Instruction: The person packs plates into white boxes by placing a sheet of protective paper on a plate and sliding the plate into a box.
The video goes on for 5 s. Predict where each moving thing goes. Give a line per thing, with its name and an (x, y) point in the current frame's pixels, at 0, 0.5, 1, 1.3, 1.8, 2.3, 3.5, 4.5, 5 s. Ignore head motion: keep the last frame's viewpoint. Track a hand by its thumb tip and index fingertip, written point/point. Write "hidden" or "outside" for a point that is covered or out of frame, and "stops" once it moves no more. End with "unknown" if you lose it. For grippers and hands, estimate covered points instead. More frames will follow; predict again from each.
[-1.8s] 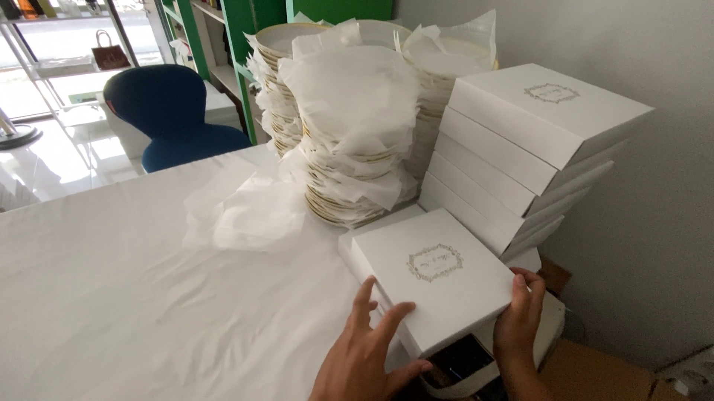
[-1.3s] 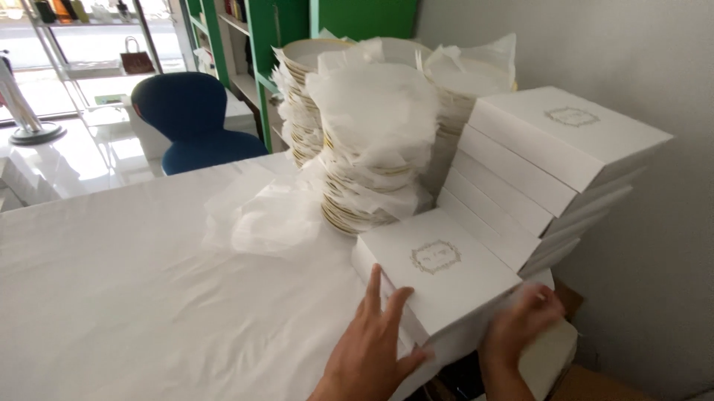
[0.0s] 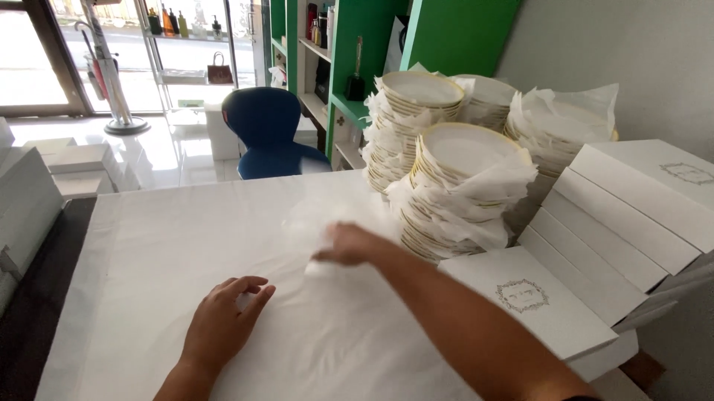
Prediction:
yellow-rimmed white plate: (474, 153) (474, 153) (470, 149) (473, 150) (480, 146) (465, 154) (516, 62) (263, 323) (227, 393)
translucent protective paper sheet: (335, 223) (338, 250) (338, 250) (338, 250) (338, 250) (338, 250) (338, 250) hidden hidden
translucent protective paper sheet: hidden hidden hidden hidden (456, 151) (444, 153) (435, 107) (347, 253) (347, 253)
left hand: (269, 290)/(268, 289) (284, 301)/(269, 266) (327, 307)/(316, 273) (348, 284)/(332, 267) (267, 309)/(254, 295) (249, 300)/(242, 291) (244, 299)/(247, 293) (152, 271)/(235, 266) (215, 331)/(225, 336)
right hand: (312, 253)/(327, 231) (410, 136)/(417, 148) (452, 175)/(460, 177) (441, 183)/(453, 173) (475, 151)/(483, 156) (447, 178)/(468, 172) (534, 58)/(547, 75) (292, 383)/(287, 368) unknown

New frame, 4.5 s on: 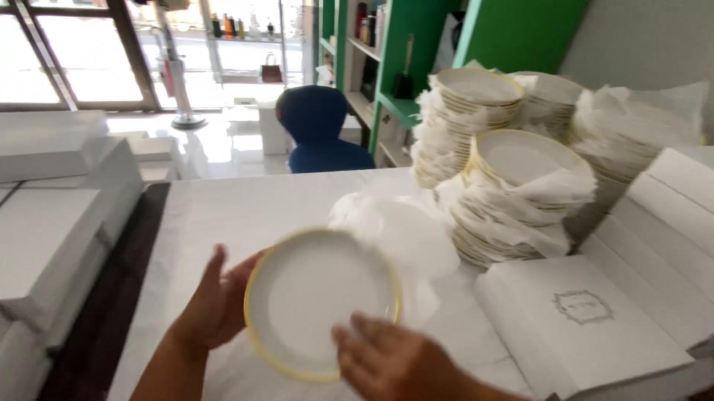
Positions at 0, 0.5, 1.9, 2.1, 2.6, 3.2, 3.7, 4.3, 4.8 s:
yellow-rimmed white plate: (322, 303) (288, 365) (291, 360) (291, 360) (291, 344) (275, 309) (265, 277) (232, 257) (226, 265)
translucent protective paper sheet: hidden hidden hidden hidden hidden (334, 354) (315, 289) (357, 229) (341, 248)
translucent protective paper sheet: (402, 245) (402, 245) (371, 231) stops
left hand: (223, 249)/(291, 251) (273, 308)/(281, 314) (274, 308)/(271, 307) (271, 298)/(267, 300) (279, 273)/(273, 264) (247, 256)/(258, 257) (224, 248)/(228, 245) (181, 250)/(185, 248) (183, 269)/(172, 257)

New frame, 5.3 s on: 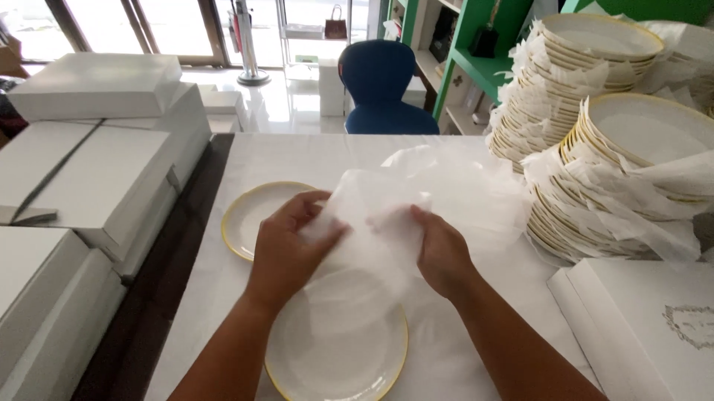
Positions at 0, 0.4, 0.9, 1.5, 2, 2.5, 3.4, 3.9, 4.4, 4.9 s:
yellow-rimmed white plate: (273, 221) (273, 221) (273, 221) (273, 221) (273, 221) (273, 221) (283, 213) (341, 290) (338, 332) (339, 332)
translucent protective paper sheet: (363, 245) (356, 241) (369, 244) (364, 223) (336, 321) (334, 337) (337, 342) (334, 378) hidden hidden
left hand: (349, 233)/(329, 195) (337, 216)/(332, 231) (346, 225)/(356, 235) (284, 210)/(285, 202) (282, 400)/(259, 400) outside outside outside outside (267, 327)/(278, 295)
right hand: (414, 206)/(398, 219) (356, 260)/(406, 174) (405, 223)/(420, 207) (448, 208)/(452, 208) (423, 374)/(427, 379) (403, 377)/(383, 305) (329, 201)/(330, 210) (409, 278)/(388, 267) (396, 323)/(392, 286) (399, 327)/(379, 316)

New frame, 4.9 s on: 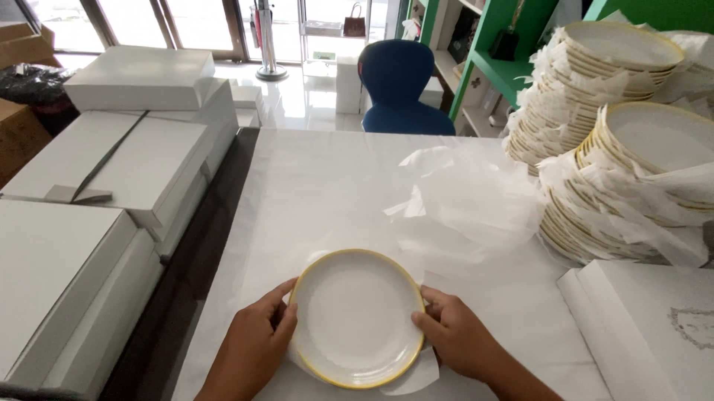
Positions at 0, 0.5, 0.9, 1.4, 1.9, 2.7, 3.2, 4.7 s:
white box with gold emblem: (141, 77) (141, 77) (141, 77) (141, 77) (142, 79) (169, 82) (267, 86) (367, 201)
translucent protective paper sheet: (469, 204) (469, 204) (474, 188) (488, 182) stops
left hand: (293, 307)/(302, 280) (294, 306)/(297, 275) (298, 306)/(301, 275) (310, 301)/(301, 266) (311, 296)/(302, 270) (303, 297)/(295, 271) (290, 276)/(258, 239) (346, 229)/(319, 186)
right hand: (415, 313)/(395, 303) (426, 266)/(439, 210) (428, 226)/(445, 203) (207, 119)/(220, 92) (170, 119)/(181, 82) (226, 100)/(210, 99) (322, 152)/(336, 135) (388, 222)/(402, 186)

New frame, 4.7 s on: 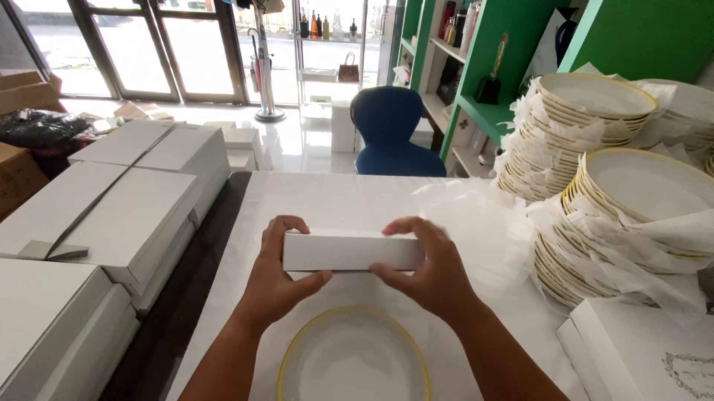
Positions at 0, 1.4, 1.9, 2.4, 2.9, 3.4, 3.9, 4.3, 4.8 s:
yellow-rimmed white plate: (353, 373) (353, 373) (353, 373) (353, 373) (353, 373) (353, 373) (353, 373) (353, 373) (380, 386)
white box with gold emblem: (353, 251) (350, 243) (359, 255) (357, 246) (352, 243) (354, 243) (365, 251) (363, 218) (363, 223)
left hand: (331, 280)/(304, 235) (296, 230)/(305, 227) (304, 227)/(319, 237) (304, 232)/(304, 261) (283, 217)/(312, 230) (314, 259)/(294, 234) (294, 276)/(322, 259) (313, 267)/(331, 225) (324, 268)/(330, 228)
right hand: (374, 272)/(388, 234) (398, 243)/(402, 230) (404, 219)/(401, 230) (401, 245)/(432, 207) (428, 217)/(432, 203) (418, 216)/(411, 221) (427, 216)/(424, 216) (450, 252)/(460, 254) (440, 384)/(447, 384)

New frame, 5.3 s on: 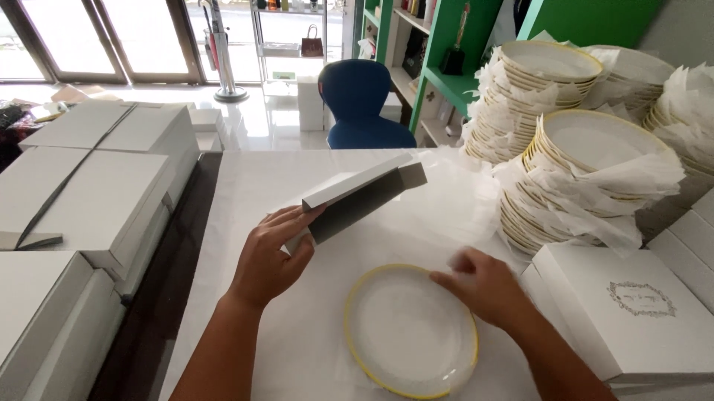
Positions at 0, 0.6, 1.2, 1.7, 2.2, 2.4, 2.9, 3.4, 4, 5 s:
yellow-rimmed white plate: (411, 330) (422, 315) (417, 249) hidden hidden hidden (345, 198) (345, 214) (353, 225) hidden
white box with gold emblem: (351, 200) (346, 212) (344, 213) (386, 223) (383, 233) (383, 229) (339, 204) (348, 235) (350, 250) (351, 258)
left hand: (304, 236)/(323, 205) (322, 251)/(341, 230) (356, 284)/(368, 255) (404, 325)/(419, 280) (415, 333)/(430, 274) (368, 274)/(378, 232) (331, 236)/(299, 203) (326, 244)/(262, 175) (274, 221)/(301, 221) (281, 227)/(296, 224)
right hand: (431, 276)/(457, 281) (477, 326)/(471, 328) (459, 269)/(454, 274) (445, 245)/(437, 246) (430, 239)/(421, 234) (427, 225)/(419, 223) (410, 195)/(428, 185) (381, 220)/(402, 195) (406, 231)/(409, 212) (433, 224)/(426, 213)

